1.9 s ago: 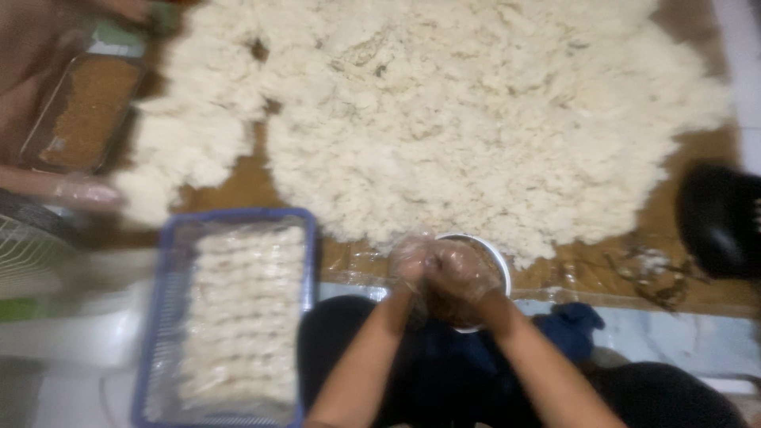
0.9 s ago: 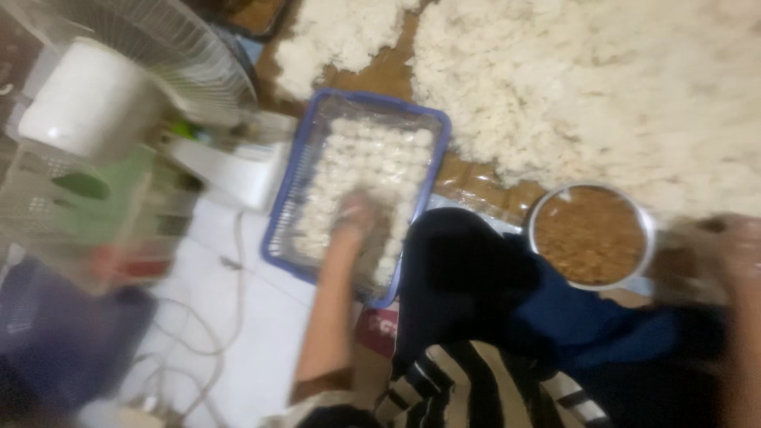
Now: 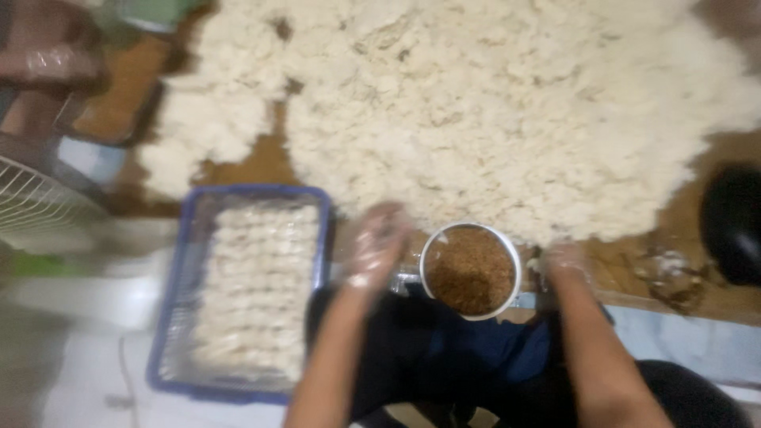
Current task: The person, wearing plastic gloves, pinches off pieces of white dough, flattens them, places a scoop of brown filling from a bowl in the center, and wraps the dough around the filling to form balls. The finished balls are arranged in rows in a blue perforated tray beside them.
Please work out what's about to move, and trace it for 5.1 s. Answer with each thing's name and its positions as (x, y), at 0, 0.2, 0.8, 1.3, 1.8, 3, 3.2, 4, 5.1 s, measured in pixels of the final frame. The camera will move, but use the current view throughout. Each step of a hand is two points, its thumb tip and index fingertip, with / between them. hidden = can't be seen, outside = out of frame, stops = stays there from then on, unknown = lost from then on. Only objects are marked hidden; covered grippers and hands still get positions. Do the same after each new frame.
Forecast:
white filled dough ball: hidden hidden (451, 244) (441, 245) (447, 241) (442, 229) (447, 236) (445, 243) (437, 233)
left hand: (406, 228)/(394, 216) (443, 205)/(441, 214) (455, 221)/(464, 221) (439, 214)/(466, 229) (449, 228)/(453, 225) (440, 222)/(444, 211) (445, 225)/(452, 217) (438, 222)/(446, 223) (428, 218)/(441, 226)
right hand: (540, 256)/(550, 249) (553, 242)/(558, 236) (530, 237)/(526, 233) (432, 274)/(434, 238) (499, 208)/(504, 221) (464, 294)/(473, 284) (463, 241)/(465, 237) (455, 248)/(449, 239) (440, 239)/(437, 214)

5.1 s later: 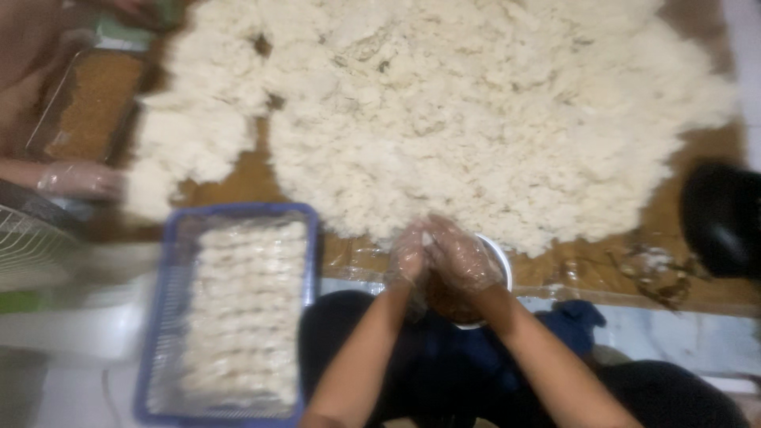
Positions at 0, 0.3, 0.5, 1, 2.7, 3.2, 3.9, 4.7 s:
white filled dough ball: (427, 240) (424, 252) (427, 246) (424, 255) (268, 372) hidden hidden hidden
small piece of white dough: hidden hidden hidden hidden hidden (532, 205) (512, 206) (497, 214)
left hand: (417, 226)/(430, 233) (427, 232)/(431, 233) (417, 230)/(426, 238) (414, 229)/(426, 240) (284, 365)/(283, 359) (507, 212)/(507, 198) (515, 204)/(509, 196) (493, 214)/(489, 208)
right hand: (429, 247)/(425, 222) (424, 246)/(422, 245) (447, 248)/(448, 244) (421, 254)/(417, 250) (576, 235)/(572, 221) (548, 201)/(552, 192) (513, 210)/(512, 198) (508, 208)/(501, 198)

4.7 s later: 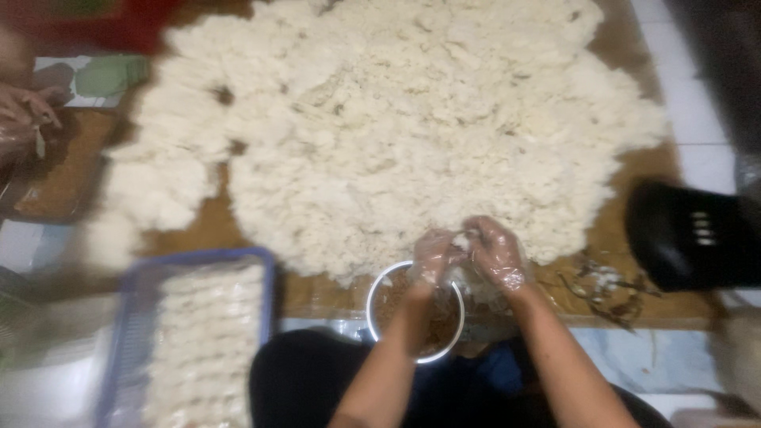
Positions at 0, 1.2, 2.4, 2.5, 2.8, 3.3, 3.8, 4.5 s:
left hand: (460, 240)/(456, 235) (457, 242)/(459, 240) (460, 242)/(464, 237) (458, 240)/(460, 234) (438, 218)/(435, 212) (347, 236)/(353, 231) (365, 249)/(365, 243) (368, 241)/(370, 242)
right hand: (469, 235)/(462, 225) (461, 243)/(459, 236) (464, 235)/(464, 229) (469, 232)/(469, 224) (553, 241)/(563, 233) (437, 240)/(431, 237) (393, 242)/(389, 217) (491, 223)/(488, 231)

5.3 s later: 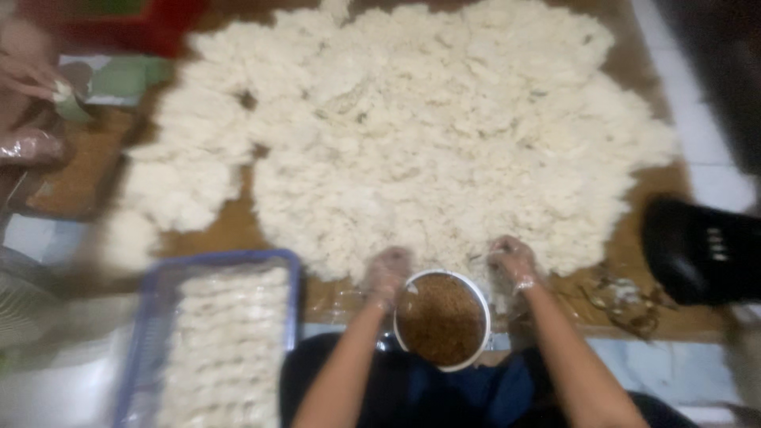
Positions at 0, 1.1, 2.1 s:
left hand: (411, 255)/(409, 258) (441, 243)/(441, 245) (437, 235)/(434, 235)
right hand: (485, 255)/(488, 247) (473, 246)/(467, 242) (456, 235)/(458, 239)

